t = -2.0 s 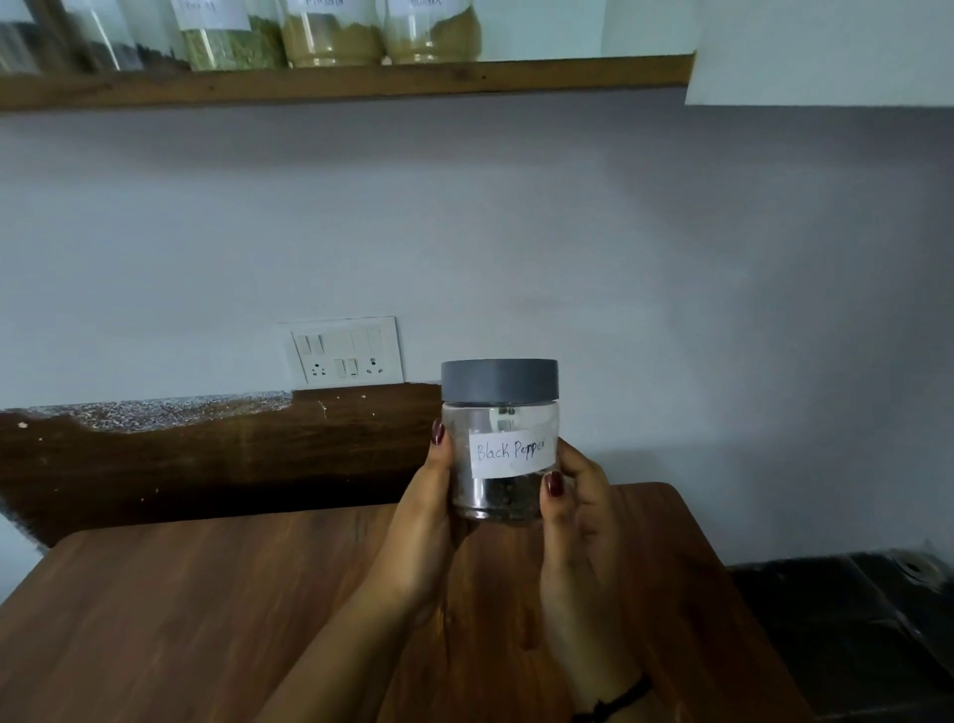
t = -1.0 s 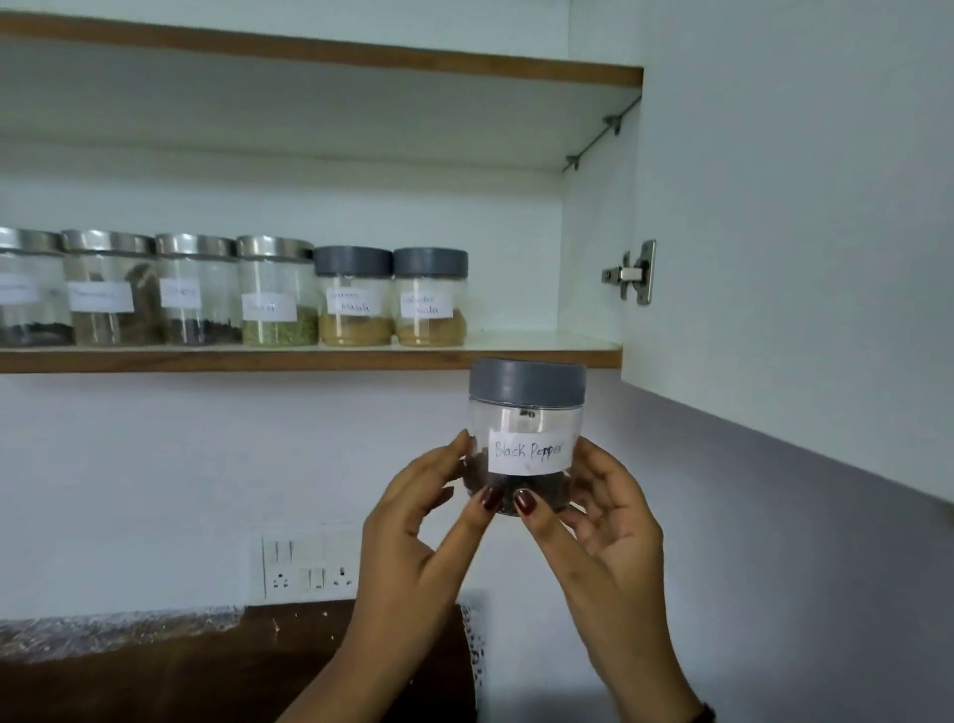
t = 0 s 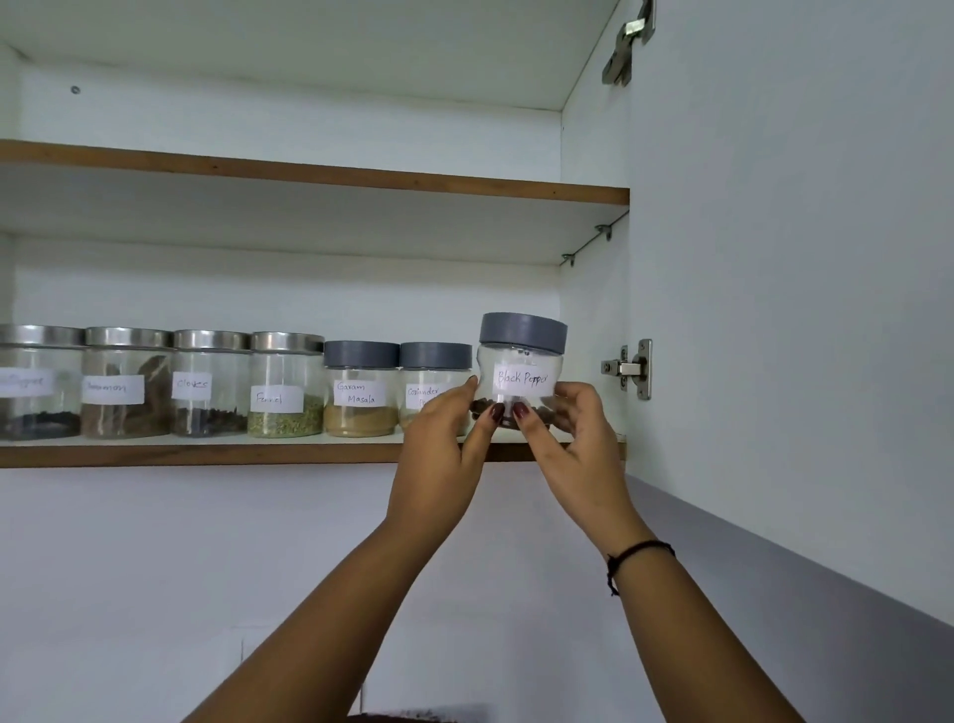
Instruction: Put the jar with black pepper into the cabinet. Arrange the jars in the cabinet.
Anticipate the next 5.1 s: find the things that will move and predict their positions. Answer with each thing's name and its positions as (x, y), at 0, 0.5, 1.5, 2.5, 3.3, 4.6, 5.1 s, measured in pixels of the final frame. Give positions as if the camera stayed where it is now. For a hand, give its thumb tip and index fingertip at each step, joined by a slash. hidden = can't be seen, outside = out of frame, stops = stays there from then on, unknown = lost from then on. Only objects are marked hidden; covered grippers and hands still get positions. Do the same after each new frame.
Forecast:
grey-lidded black pepper jar: (519, 371) (505, 390) (507, 389) (507, 388) (507, 388) hidden hidden
left hand: (495, 403)/(480, 376) (485, 415)/(476, 393) (495, 433)/(481, 388) (478, 445)/(478, 434) (348, 415)/(358, 416) outside outside
right hand: (516, 410)/(543, 388) (512, 422)/(525, 407) (515, 426)/(534, 428) (522, 432)/(537, 433) (434, 424)/(428, 431) outside outside

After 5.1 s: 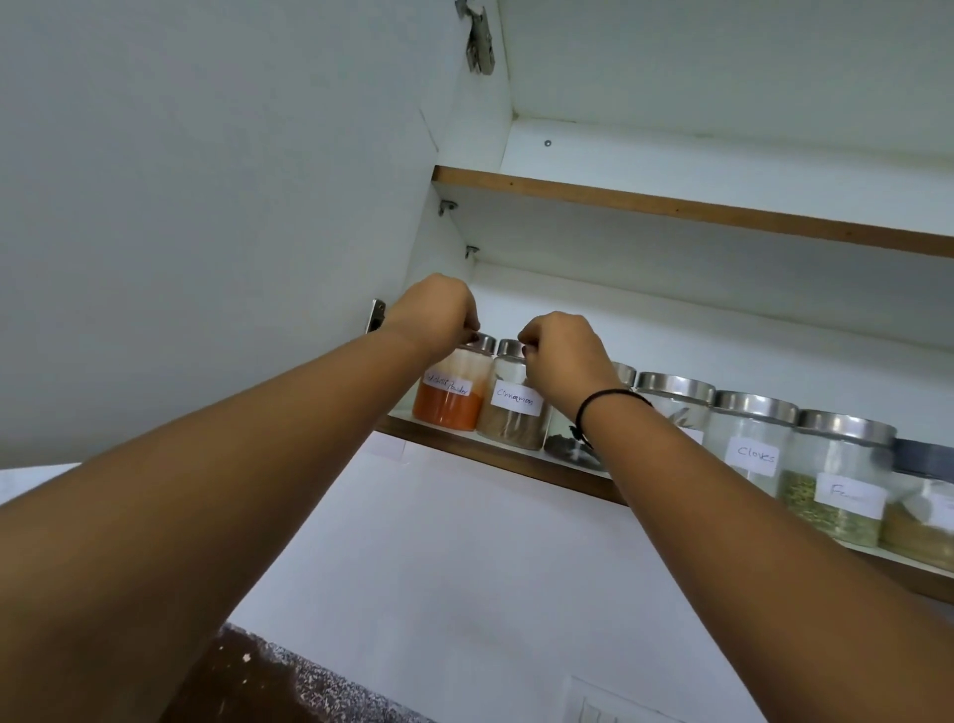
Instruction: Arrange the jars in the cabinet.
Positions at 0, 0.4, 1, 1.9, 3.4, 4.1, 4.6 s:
steel-lidded red chilli powder jar: (453, 383) (458, 386) (462, 386) (465, 389) (471, 395) stops
left hand: (468, 327)/(473, 322) (470, 325)/(475, 322) (468, 330)/(473, 333) (470, 344)/(479, 345) (477, 363)/(482, 346) (463, 391)/(488, 366) (460, 372)/(477, 332)
right hand: (544, 351)/(522, 339) (535, 362)/(523, 346) (542, 369)/(522, 346) (536, 373)/(517, 351) (519, 401)/(514, 364) (508, 408)/(504, 397) (517, 405)/(510, 373)

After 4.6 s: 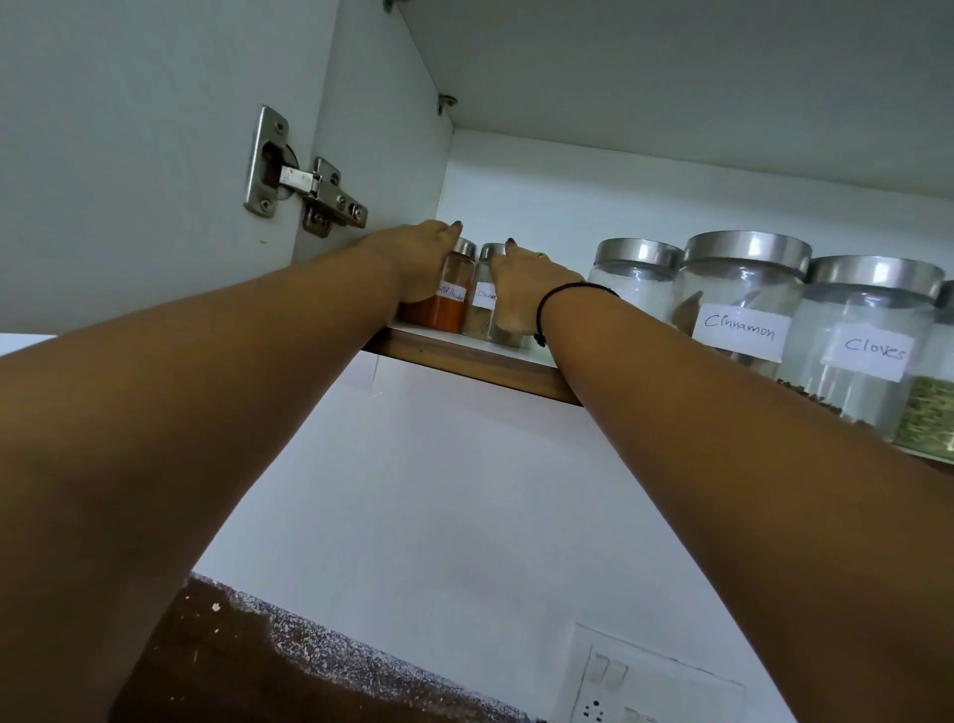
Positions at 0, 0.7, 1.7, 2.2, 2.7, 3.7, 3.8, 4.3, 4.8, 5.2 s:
steel-lidded red chilli powder jar: (444, 291) (445, 287) (446, 271) stops
steel-lidded brown spice jar: (493, 295) (491, 295) (528, 305) stops
steel-lidded black pepper jar: (632, 279) (632, 279) (632, 279) (686, 288) (657, 295) (593, 306) (589, 306) (579, 310) stops
steel-lidded cinnamon stick jar: (739, 307) (739, 307) (739, 307) (711, 326) (671, 324) (646, 326) (643, 326) (631, 326) (624, 326) (623, 325)
left hand: (434, 268)/(455, 215) (421, 280)/(445, 222) (450, 226)/(488, 177) (615, 235)/(638, 243) (636, 246)/(625, 231) (594, 271)/(591, 256) (593, 270)/(592, 257) (583, 268)/(587, 257) (568, 269)/(585, 258) (569, 268)/(586, 260)
right hand: (509, 308)/(500, 267) (487, 295)/(489, 282) (575, 194)/(561, 195) (801, 224)/(764, 237) (734, 278)/(745, 273) (697, 280)/(704, 275) (684, 279)/(696, 277) (681, 297)/(663, 294) (670, 303)/(655, 297) (672, 302)/(656, 295)

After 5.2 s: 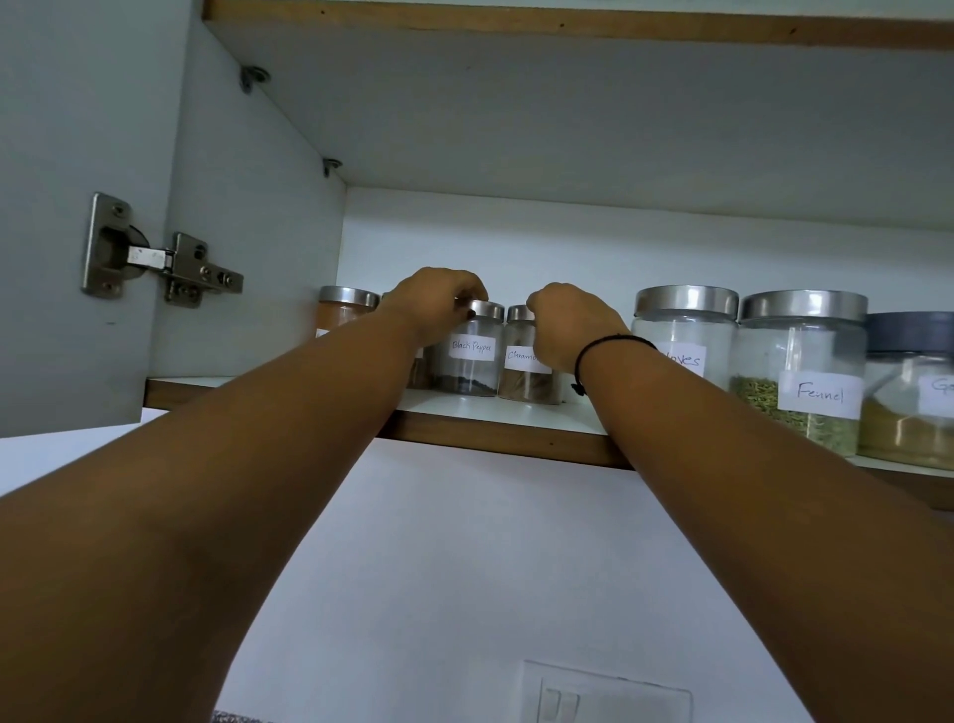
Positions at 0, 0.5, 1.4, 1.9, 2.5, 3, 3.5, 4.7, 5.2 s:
steel-lidded cinnamon stick jar: (528, 355) (528, 355) (549, 373) stops
steel-lidded cloves jar: (686, 332) (686, 332) (686, 332) (686, 332) (746, 353) (693, 360) (649, 363) (625, 365) (622, 362)
steel-lidded fennel jar: (801, 371) (801, 371) (801, 371) (801, 371) (807, 371) (762, 371) (743, 371) (692, 372) (693, 372)
left hand: (464, 308)/(481, 299) (479, 308)/(482, 283) (484, 283)/(481, 264) (688, 298)/(700, 279) (700, 306)/(692, 291) (675, 312)/(663, 300) (636, 308)/(628, 298) (616, 326)/(620, 300) (594, 323)/(612, 301)
right hand: (556, 331)/(543, 326) (543, 335)/(537, 289) (527, 308)/(514, 266) (811, 228)/(778, 226) (824, 305)/(830, 328) (804, 313)/(773, 314) (772, 323)/(782, 330) (715, 343)/(698, 341) (719, 354)/(704, 345)

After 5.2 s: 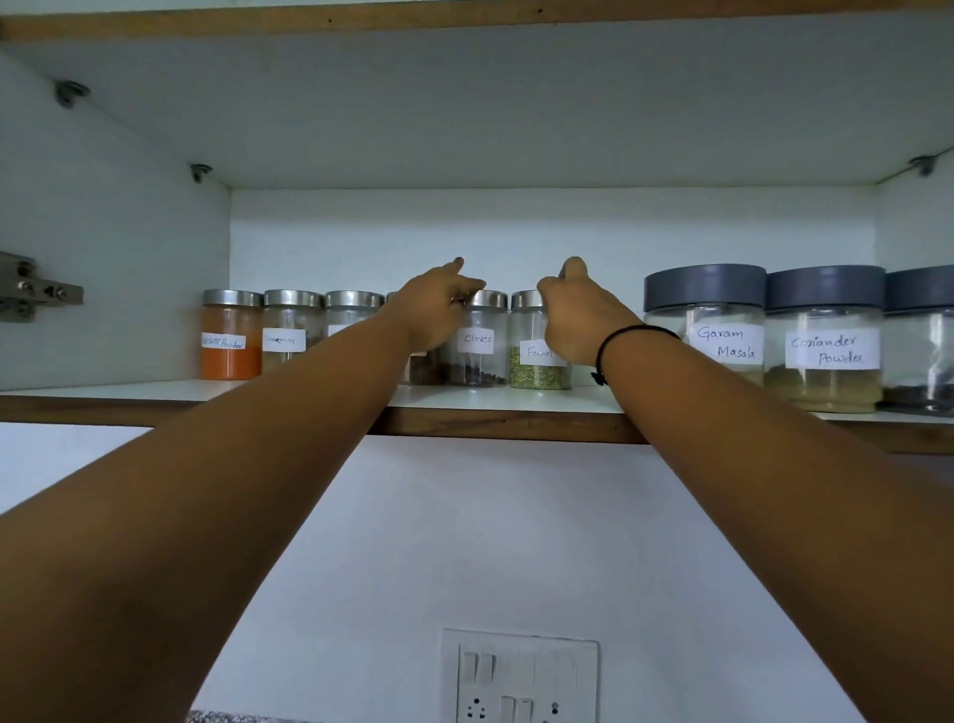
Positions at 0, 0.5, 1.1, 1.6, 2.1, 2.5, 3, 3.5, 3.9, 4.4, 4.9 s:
steel-lidded fennel jar: (538, 341) (538, 342) (538, 342) (537, 343) (527, 312) stops
grey-lidded garam masala jar: (707, 326) (707, 326) (707, 326) (707, 326) (707, 326) (707, 326) (727, 330) (675, 338) (646, 344) (623, 345) (624, 346)
grey-lidded coriander powder jar: (823, 338) (823, 338) (823, 338) (823, 338) (823, 338) (823, 338) (825, 342) (770, 344) (734, 345) (703, 345) (699, 345)
left hand: (457, 303)/(479, 280) (446, 325)/(471, 284) (441, 327)/(475, 277) (455, 320)/(466, 256) (493, 292)/(502, 211) (574, 291)/(577, 265) (742, 289)/(735, 270) (681, 307)/(682, 289) (647, 319)/(650, 301) (627, 320)/(628, 305) (625, 310)/(628, 304)
right hand: (566, 322)/(553, 314) (563, 331)/(553, 323) (558, 339)/(546, 334) (542, 347)/(536, 331) (515, 305)/(511, 306) (577, 334)/(579, 326) (831, 274)/(800, 284) (785, 290)/(736, 279) (746, 310)/(708, 290) (717, 319)/(683, 302) (724, 317)/(676, 292)

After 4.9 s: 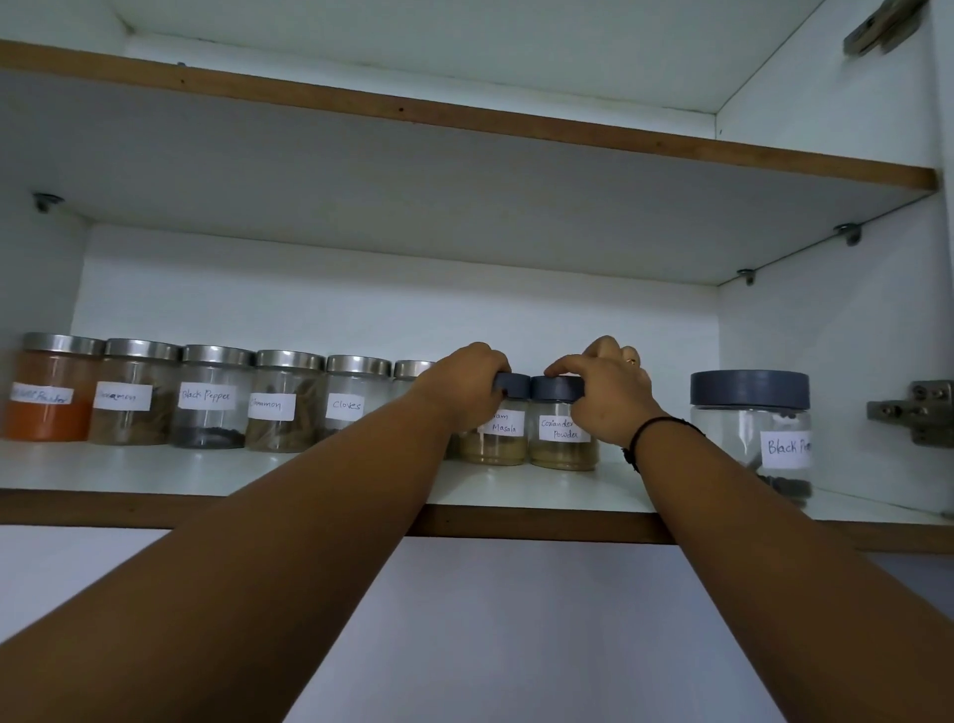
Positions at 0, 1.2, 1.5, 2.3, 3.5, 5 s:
grey-lidded black pepper jar: (754, 435) (754, 435) (754, 435) (754, 435) (709, 436) (620, 428)
left hand: (501, 384)/(506, 377) (479, 399)/(490, 392) (477, 391)/(488, 388) (484, 381)/(494, 359) (716, 376)/(731, 370) (597, 411)/(612, 375)
right hand: (587, 397)/(548, 370) (581, 427)/(560, 370) (581, 420)/(558, 369) (576, 401)/(567, 361) (774, 388)/(772, 375) (671, 426)/(657, 396)

